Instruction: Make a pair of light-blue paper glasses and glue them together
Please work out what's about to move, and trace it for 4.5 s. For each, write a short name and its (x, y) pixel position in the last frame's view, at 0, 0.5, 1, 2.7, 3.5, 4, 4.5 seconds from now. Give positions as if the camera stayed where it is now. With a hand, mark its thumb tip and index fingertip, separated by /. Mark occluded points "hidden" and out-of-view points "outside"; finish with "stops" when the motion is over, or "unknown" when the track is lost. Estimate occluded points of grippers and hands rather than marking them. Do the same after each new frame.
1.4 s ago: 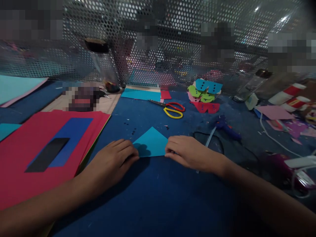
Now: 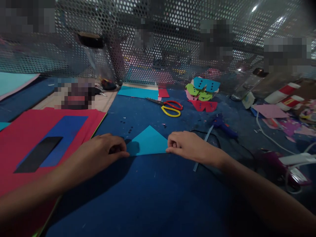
left hand: (129, 151)/(124, 153) (123, 152)/(117, 154) (118, 152)/(113, 155) (116, 159)/(128, 163) (129, 163)/(138, 155) (134, 164)/(142, 156) (139, 170)/(146, 157)
right hand: (166, 150)/(173, 151) (171, 149)/(176, 149) (177, 148)/(177, 148) (179, 147)/(176, 150) (165, 153)/(162, 153) (164, 154)/(159, 153) (163, 154)/(154, 152)

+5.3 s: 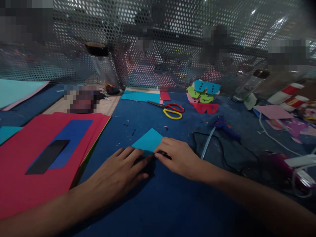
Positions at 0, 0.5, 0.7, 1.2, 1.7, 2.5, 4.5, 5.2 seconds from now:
left hand: (145, 171)/(152, 160) (147, 172)/(154, 159) (147, 173)/(153, 160) (146, 172)/(153, 158) (143, 173)/(147, 161) (134, 176)/(138, 162) (113, 166)/(114, 161) (125, 167)/(129, 158)
right hand: (157, 155)/(155, 155) (157, 152)/(158, 154) (158, 153)/(158, 153) (164, 153)/(163, 152) (171, 152)/(171, 149) (178, 152)/(176, 147) (171, 158)/(168, 154) (165, 154)/(165, 155)

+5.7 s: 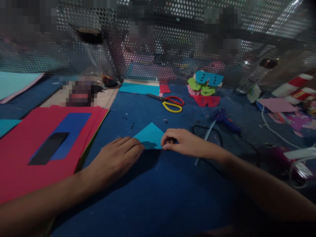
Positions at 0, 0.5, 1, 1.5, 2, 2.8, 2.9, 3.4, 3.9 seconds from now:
left hand: (139, 153)/(143, 152) (139, 151)/(141, 152) (140, 145)/(136, 148) (140, 144)/(135, 145) (135, 143)/(133, 145) (130, 144)/(133, 147) (130, 144)/(133, 146) (126, 144)/(132, 147) (124, 144)/(138, 146)
right hand: (164, 147)/(163, 148) (162, 152)/(164, 151) (161, 148)/(166, 149) (163, 145)/(167, 146) (166, 145)/(169, 145) (177, 145)/(171, 143) (177, 145)/(172, 143) (180, 145)/(174, 144) (184, 144)/(173, 145)

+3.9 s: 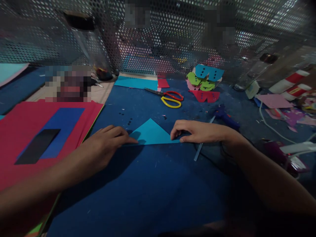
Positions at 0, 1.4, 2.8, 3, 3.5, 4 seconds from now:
left hand: (121, 140)/(136, 143) (142, 160)/(150, 145) (143, 160)/(149, 145) (143, 160)/(150, 145) (142, 159)/(150, 145) (140, 159)/(147, 146)
right hand: (183, 140)/(173, 141) (167, 139)/(167, 141) (160, 150)/(156, 147) (157, 146)/(157, 145) (159, 142)/(161, 142) (171, 143)/(172, 140)

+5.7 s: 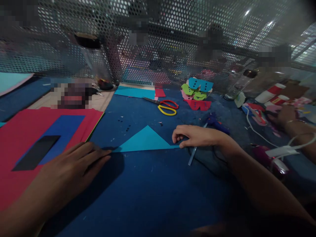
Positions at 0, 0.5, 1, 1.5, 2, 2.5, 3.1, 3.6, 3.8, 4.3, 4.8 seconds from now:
light-blue paper triangle: (148, 140) (147, 140) (147, 140) (146, 140) (147, 140) (147, 140) (135, 132) (154, 108) (151, 109) (164, 144) (153, 148)
left hand: (106, 161)/(112, 153) (108, 160)/(112, 153) (109, 157)/(113, 151) (121, 157)/(126, 153) (130, 150)/(132, 150) (130, 149)/(131, 151) (144, 146)/(146, 143) (150, 122)/(147, 130) (141, 118)/(135, 127) (151, 143)/(149, 146) (138, 150)/(135, 147)
right hand: (182, 147)/(175, 144) (168, 149)/(167, 147) (162, 149)/(163, 150) (163, 148)/(164, 150) (163, 149)/(164, 151) (161, 151)/(163, 150) (162, 139)/(165, 144) (164, 135)/(164, 136) (178, 117)/(177, 118) (166, 117)/(168, 126) (189, 113)/(187, 112)

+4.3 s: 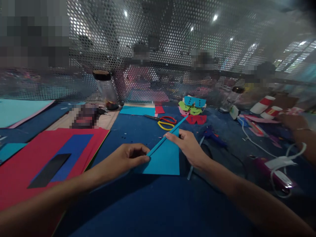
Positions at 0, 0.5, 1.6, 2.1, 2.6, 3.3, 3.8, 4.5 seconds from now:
light-blue paper triangle: (163, 159) (154, 163) (155, 163) (156, 164) (156, 168) (157, 162) (158, 159) (158, 159)
dark-blue hot glue gun: (211, 135) (211, 135) (213, 132) (199, 130) (174, 157) (167, 168) stops
left hand: (151, 157)/(150, 160) (140, 165)/(137, 163) (141, 163)/(135, 164) (142, 167)/(138, 165) (138, 166)/(140, 162) (134, 168)/(133, 167) stops
right hand: (164, 133)/(166, 140) (185, 128)/(184, 126) (215, 135)/(219, 129) (193, 135)/(194, 132) (169, 169)/(177, 169) (166, 179)/(173, 175) (164, 177)/(171, 173) (164, 176)/(168, 174)

